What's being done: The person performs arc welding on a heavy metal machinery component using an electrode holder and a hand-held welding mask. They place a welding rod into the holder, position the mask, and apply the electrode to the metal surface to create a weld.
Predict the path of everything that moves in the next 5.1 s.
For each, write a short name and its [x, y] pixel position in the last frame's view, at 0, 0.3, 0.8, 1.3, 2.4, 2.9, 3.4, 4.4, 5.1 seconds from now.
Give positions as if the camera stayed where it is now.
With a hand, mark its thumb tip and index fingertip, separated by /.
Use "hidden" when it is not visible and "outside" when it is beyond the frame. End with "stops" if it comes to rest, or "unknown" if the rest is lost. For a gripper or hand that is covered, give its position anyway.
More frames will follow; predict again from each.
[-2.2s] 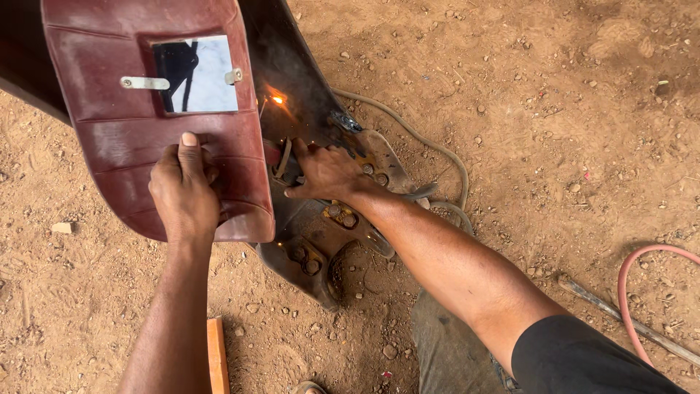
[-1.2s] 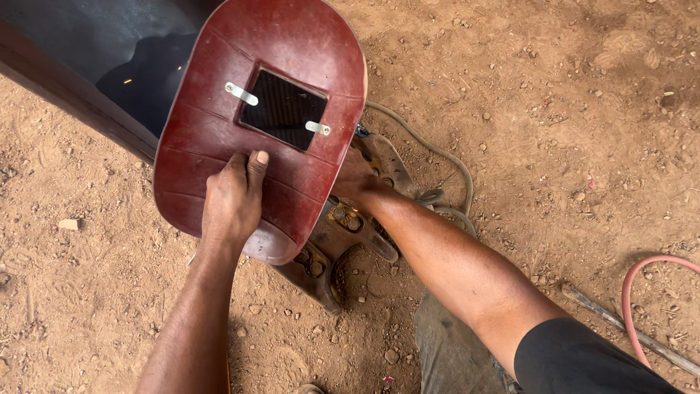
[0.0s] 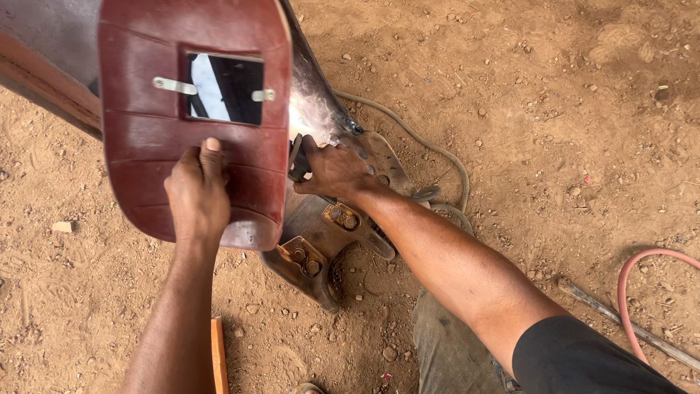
red hand-held welding mask: [197, 116] [253, 126] [249, 125] [176, 111] [253, 127] [223, 116] [187, 117] [254, 130] [169, 115]
left hand: [212, 137]/[222, 162] [254, 147]/[248, 163] [251, 147]/[245, 164] [199, 131]/[215, 154] [253, 150]/[250, 167] [229, 140]/[233, 160] [206, 136]/[220, 161] [254, 152]/[250, 165] [192, 135]/[211, 159]
right hand: [295, 190]/[312, 151] [297, 187]/[310, 158] [298, 174]/[305, 157] [292, 197]/[309, 149] [298, 189]/[311, 167] [292, 194]/[306, 151] [297, 195]/[312, 139] [295, 187]/[316, 167] [298, 196]/[310, 138]

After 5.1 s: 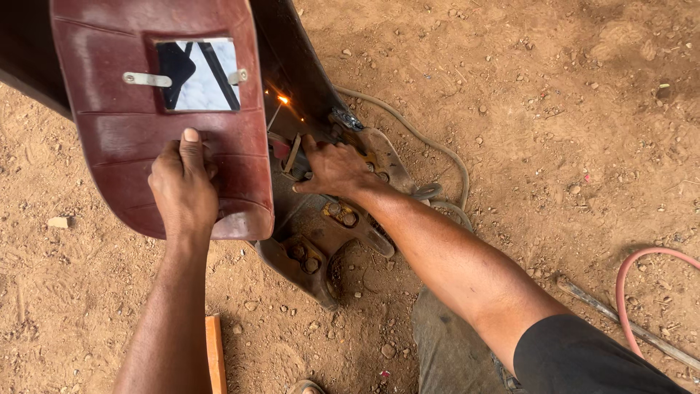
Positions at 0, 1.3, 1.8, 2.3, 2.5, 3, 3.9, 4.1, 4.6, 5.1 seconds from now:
red hand-held welding mask: [166, 108] [225, 111] [177, 111] [255, 125] [257, 126] [246, 121] [237, 120] [256, 126] [252, 123] [170, 110]
left hand: [190, 129]/[209, 154] [230, 135]/[232, 154] [201, 129]/[217, 155] [256, 145]/[250, 161] [258, 146]/[252, 165] [247, 144]/[245, 160] [239, 141]/[239, 164] [257, 148]/[251, 167] [253, 143]/[248, 164] [193, 126]/[216, 150]
right hand: [297, 192]/[310, 133] [292, 190]/[306, 147] [301, 190]/[313, 134] [301, 193]/[317, 153] [301, 193]/[317, 150] [300, 190]/[314, 141] [300, 185]/[313, 162] [298, 184]/[313, 162] [299, 180]/[318, 157] [297, 192]/[313, 146]

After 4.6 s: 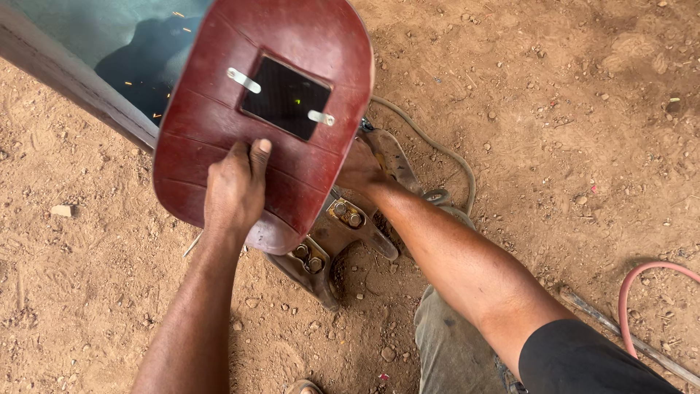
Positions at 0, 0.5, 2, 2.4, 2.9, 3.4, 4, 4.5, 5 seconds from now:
red hand-held welding mask: [262, 118] [181, 101] [252, 115] [179, 100] [251, 116] [288, 125] [189, 96] [212, 101] [274, 123]
left hand: [264, 138]/[256, 158] [204, 118]/[225, 144] [255, 136]/[253, 156] [205, 121]/[225, 146] [255, 137]/[250, 160] [283, 143]/[280, 162] [213, 110]/[222, 119] [224, 118]/[236, 145] [270, 142]/[261, 154]
right hand: [305, 178]/[324, 155] [302, 189]/[320, 144] [308, 170]/[321, 135] [303, 189]/[322, 131] [305, 176]/[321, 160] [308, 176]/[326, 147] [298, 191]/[317, 139] [300, 191]/[325, 138] [302, 186]/[323, 161]

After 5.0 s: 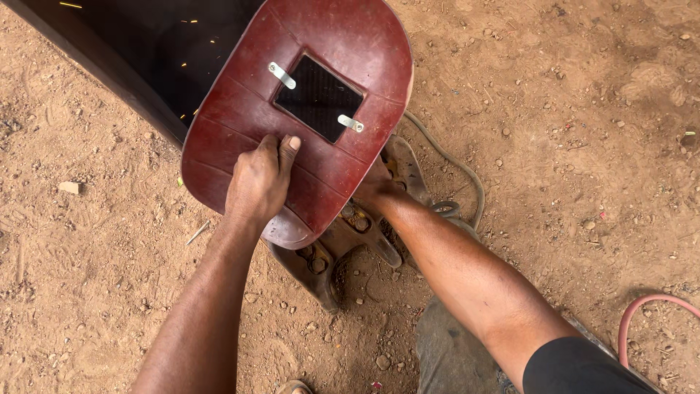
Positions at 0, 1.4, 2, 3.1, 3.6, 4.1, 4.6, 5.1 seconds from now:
red hand-held welding mask: [299, 118] [282, 108] [292, 113] [287, 118] [305, 124] [232, 93] [229, 94] [294, 117]
left hand: [294, 136]/[282, 148] [281, 128]/[275, 149] [288, 132]/[281, 148] [286, 137]/[274, 155] [301, 143]/[288, 159] [246, 111]/[261, 136] [244, 111]/[255, 138] [291, 136]/[280, 153]
right hand: [316, 183]/[338, 161] [313, 186]/[335, 163] [316, 181]/[333, 163] [313, 182]/[334, 165] [315, 179]/[336, 156] [312, 194]/[333, 139] [314, 193]/[336, 138] [315, 189]/[336, 163]

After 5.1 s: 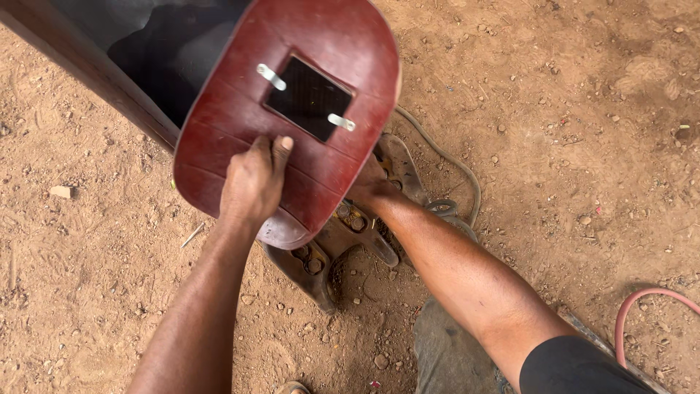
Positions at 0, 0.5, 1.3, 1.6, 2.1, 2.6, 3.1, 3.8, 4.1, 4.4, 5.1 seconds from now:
red hand-held welding mask: [288, 116] [292, 118] [256, 102] [294, 127] [300, 127] [223, 95] [278, 117] [282, 115] [223, 98] [226, 102] [283, 119]
left hand: [285, 135]/[275, 153] [288, 138]/[279, 152] [261, 125]/[261, 150] [294, 145]/[278, 159] [300, 145]/[283, 160] [240, 111]/[249, 139] [279, 138]/[266, 154] [281, 136]/[272, 154] [239, 116]/[245, 143] [238, 121]/[248, 148] [283, 141]/[271, 156]
right hand: [311, 188]/[331, 161] [320, 177]/[331, 167] [310, 192]/[331, 149] [314, 188]/[334, 153] [320, 182]/[341, 151] [313, 191]/[335, 133] [313, 182]/[327, 162] [317, 169]/[330, 154] [309, 192]/[329, 140] [314, 192]/[335, 136] [314, 175]/[324, 156]

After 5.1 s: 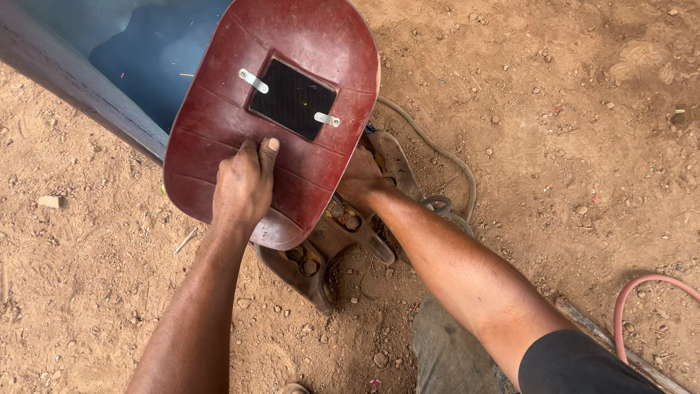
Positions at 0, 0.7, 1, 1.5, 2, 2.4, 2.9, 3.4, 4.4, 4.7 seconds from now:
red hand-held welding mask: [272, 117] [237, 100] [202, 97] [274, 116] [299, 125] [226, 91] [229, 96] [252, 146] [304, 109] [285, 101]
electrode holder with welding rod: hidden hidden [311, 152] hidden hidden hidden [323, 156] [347, 152] [389, 146] [383, 161]
left hand: [273, 139]/[263, 155] [245, 122]/[247, 146] [223, 116]/[234, 139] [271, 136]/[260, 144] [294, 142]/[284, 156] [237, 118]/[243, 141] [239, 116]/[247, 146] [260, 158]/[249, 176] [291, 119]/[296, 144] [272, 105]/[287, 136]
right hand: [308, 172]/[318, 153] [313, 171]/[329, 130] [306, 186]/[328, 120] [318, 174]/[323, 167] [323, 174]/[330, 152] [314, 185]/[322, 140] [307, 190]/[336, 134] [336, 164]/[354, 125] [360, 163]/[366, 111] [375, 186]/[379, 122]

